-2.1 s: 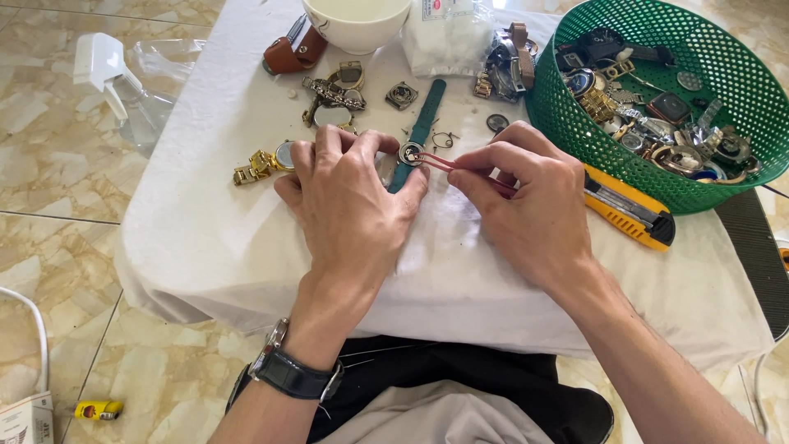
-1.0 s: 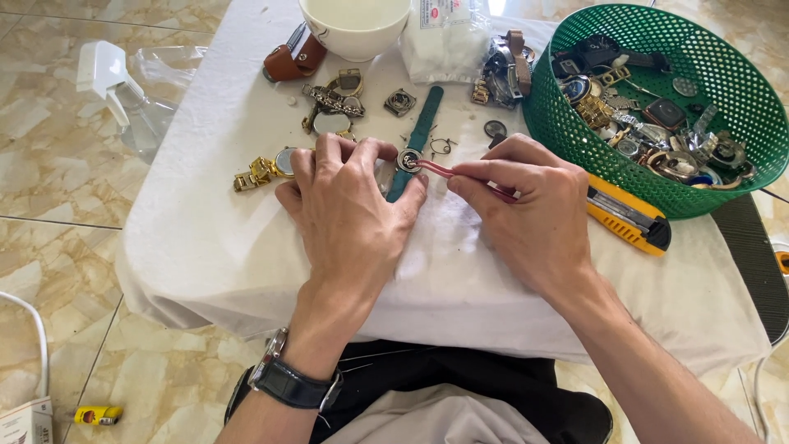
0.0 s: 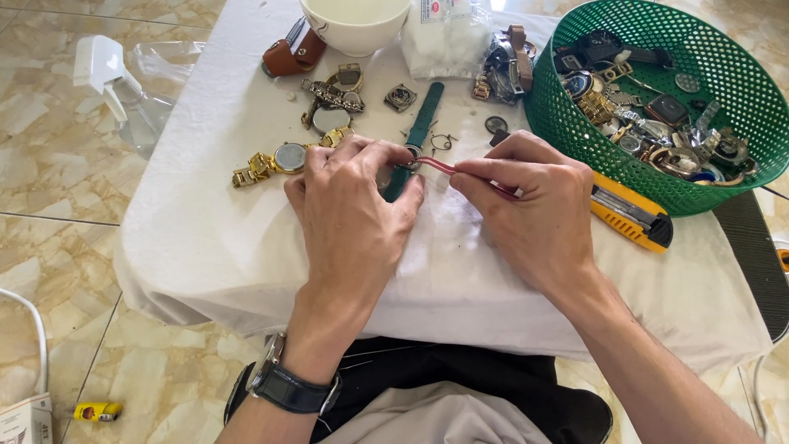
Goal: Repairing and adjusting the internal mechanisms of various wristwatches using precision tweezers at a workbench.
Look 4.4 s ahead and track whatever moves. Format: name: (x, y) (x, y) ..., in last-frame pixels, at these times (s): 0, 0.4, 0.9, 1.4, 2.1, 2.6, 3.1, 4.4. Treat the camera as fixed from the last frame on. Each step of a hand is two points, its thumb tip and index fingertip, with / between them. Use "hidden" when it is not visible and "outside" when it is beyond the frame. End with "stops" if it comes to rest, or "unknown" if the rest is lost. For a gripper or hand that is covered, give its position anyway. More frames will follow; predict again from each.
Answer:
pink tweezers: (469, 176) (468, 177) (466, 180) (456, 178) stops
left hand: (420, 178)/(409, 161) (420, 178)/(408, 158) (421, 180)/(396, 152) (420, 181)/(399, 144) stops
right hand: (451, 172)/(455, 166) (453, 173)/(458, 164) (447, 174)/(452, 167) (452, 172)/(452, 170) (452, 167)/(460, 184) (449, 162)/(466, 194) (453, 164)/(457, 178) (449, 170)/(452, 174)

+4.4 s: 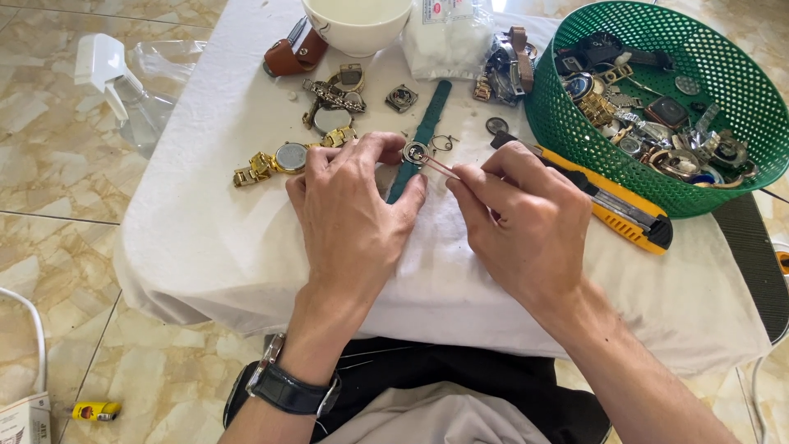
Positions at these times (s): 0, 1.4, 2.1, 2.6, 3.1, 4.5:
pink tweezers: (459, 179) (462, 163) (457, 167) (457, 168) (454, 167) (458, 158)
left hand: (424, 176)/(405, 145) (434, 181)/(398, 124) (423, 182)/(400, 151) (431, 177)/(411, 150) (424, 178)/(408, 147) (412, 172)/(403, 153)
right hand: (450, 170)/(454, 174) (460, 165)/(466, 158) (450, 167)/(460, 170) (449, 167)/(458, 171) (450, 170)/(454, 164) (455, 158)/(457, 153)

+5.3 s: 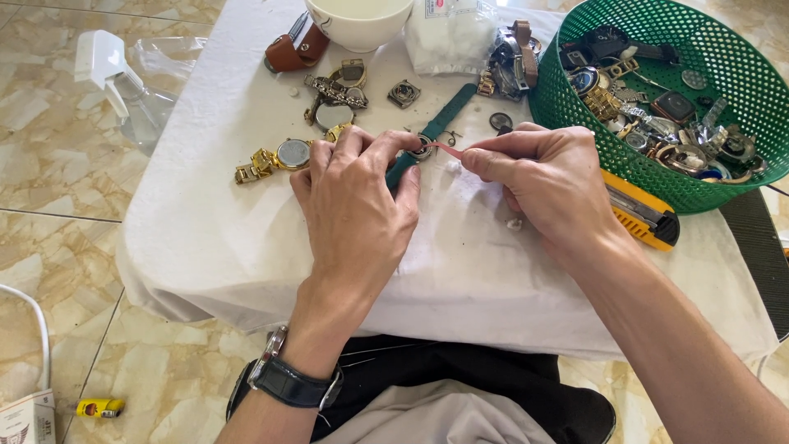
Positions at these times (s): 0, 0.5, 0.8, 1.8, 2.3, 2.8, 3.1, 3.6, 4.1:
left hand: (416, 168)/(417, 147) (415, 168)/(416, 148) (415, 167)/(418, 148) (419, 168)/(422, 145) (421, 171)/(422, 146) (418, 170)/(422, 150) (418, 167)/(418, 144) (421, 168)/(422, 148) (459, 170)/(408, 168)
right hand: (457, 156)/(461, 153) (460, 160)/(463, 153) (459, 161)/(464, 148) (457, 159)/(461, 156) (460, 163)/(465, 151) (464, 162)/(471, 152) (465, 158)/(474, 150) (462, 158)/(468, 152) (474, 149)/(480, 141)

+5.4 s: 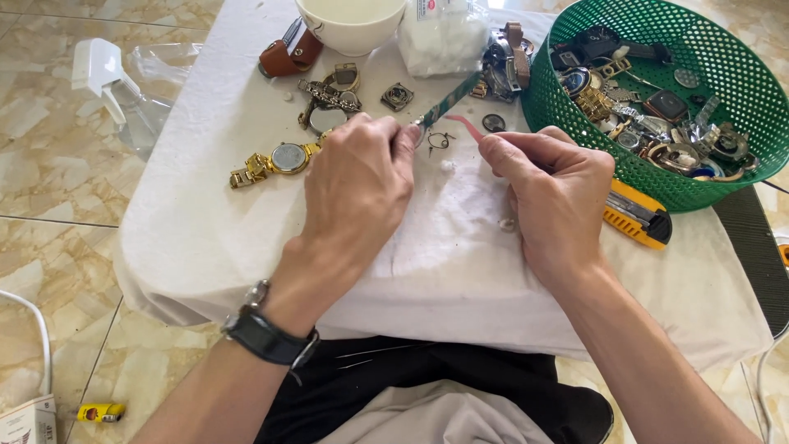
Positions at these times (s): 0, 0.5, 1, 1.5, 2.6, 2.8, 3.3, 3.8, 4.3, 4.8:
teal strap wristwatch: (418, 126) (423, 100) (420, 108) (419, 110) (419, 110) (418, 109) (420, 109) (422, 111) (422, 113) (450, 134)
pink tweezers: (481, 138) (498, 124) (494, 125) (491, 127) (490, 129) (480, 134) (468, 139) (480, 130) (490, 122) (561, 94)
left hand: (416, 129)/(403, 151) (414, 111)/(441, 124) (419, 132)/(438, 129) (418, 132)/(439, 131) (416, 133)/(438, 131) (416, 132)/(439, 129) (416, 135)/(440, 132) (414, 132)/(437, 139) (413, 133)/(438, 140) (425, 124)/(413, 170)
right hand: (485, 141)/(490, 136) (504, 130)/(503, 130) (499, 129)/(501, 128) (497, 132)/(497, 130) (495, 132)/(498, 131) (487, 137)/(488, 133) (474, 141)/(470, 139) (487, 135)/(486, 131) (500, 126)/(496, 125) (513, 77)/(506, 101)

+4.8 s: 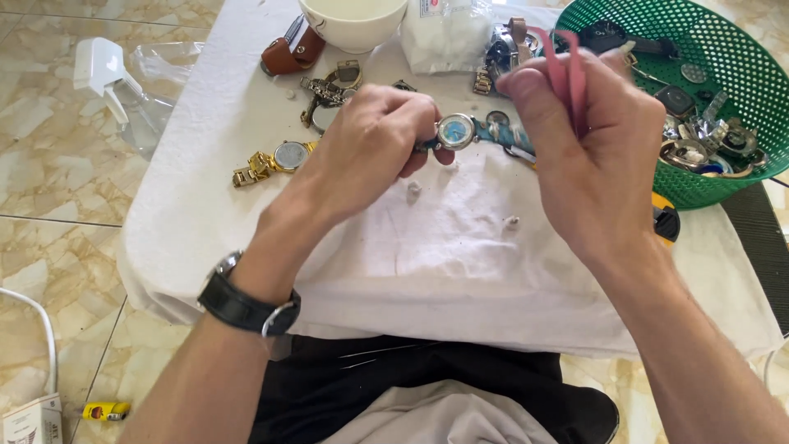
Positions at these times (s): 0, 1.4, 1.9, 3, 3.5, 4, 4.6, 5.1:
teal strap wristwatch: (455, 131) (489, 72) (470, 84) (486, 65) (489, 64) (488, 65) (480, 73) (454, 121)
pink tweezers: (568, 89) (539, 119) (524, 124) (547, 116) (547, 115) (546, 116) (546, 115) (516, 84)
left hand: (430, 121)/(417, 167) (426, 21)/(523, 69) (451, 49)/(532, 83) (454, 30)/(509, 72) (457, 28)/(508, 94) (457, 29)/(503, 96) (442, 40)/(502, 67) (402, 105)/(408, 76)
right hand: (520, 71)/(512, 96) (489, 113)/(484, 98) (473, 115)/(476, 102) (491, 103)/(491, 88) (492, 101)/(497, 92) (494, 102)/(495, 93) (484, 106)/(488, 92) (473, 112)/(461, 84)

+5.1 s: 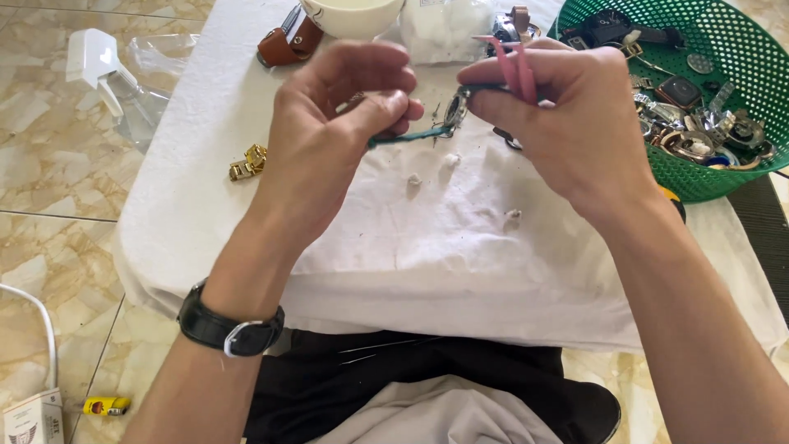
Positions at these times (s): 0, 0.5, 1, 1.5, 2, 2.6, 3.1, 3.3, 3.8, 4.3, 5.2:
teal strap wristwatch: (455, 112) (410, 93) (393, 97) (396, 108) (382, 98) (364, 98) (366, 84) (387, 87) (388, 97) (386, 96) (401, 93)
pink tweezers: (519, 74) (468, 53) (525, 87) (487, 152) (477, 147) (467, 149) (490, 155) (499, 152) (479, 158) (479, 160) (466, 151)
tiny watch winding stem: hidden (435, 112) (435, 112) (435, 112) (435, 112) (435, 112) (435, 112) (445, 96) (432, 100) (433, 101) (431, 81)
left hand: (402, 96)/(408, 66) (393, 91)/(413, 111) (394, 94)/(407, 101) (390, 104)/(407, 107) (377, 96)/(382, 74) (357, 98)/(365, 86) (357, 87)/(358, 79) (394, 91)/(378, 80) (429, 105)/(381, 86) (413, 83)/(379, 85) (387, 86)/(389, 88)
right hand: (474, 103)/(463, 74) (419, 84)/(408, 59) (483, 112)/(484, 116) (487, 151)/(476, 174) (480, 157)/(487, 181) (467, 157)/(472, 177) (473, 149)/(483, 165) (477, 131)/(479, 150) (460, 139)/(463, 159) (461, 141)/(465, 159) (457, 125)/(456, 147)

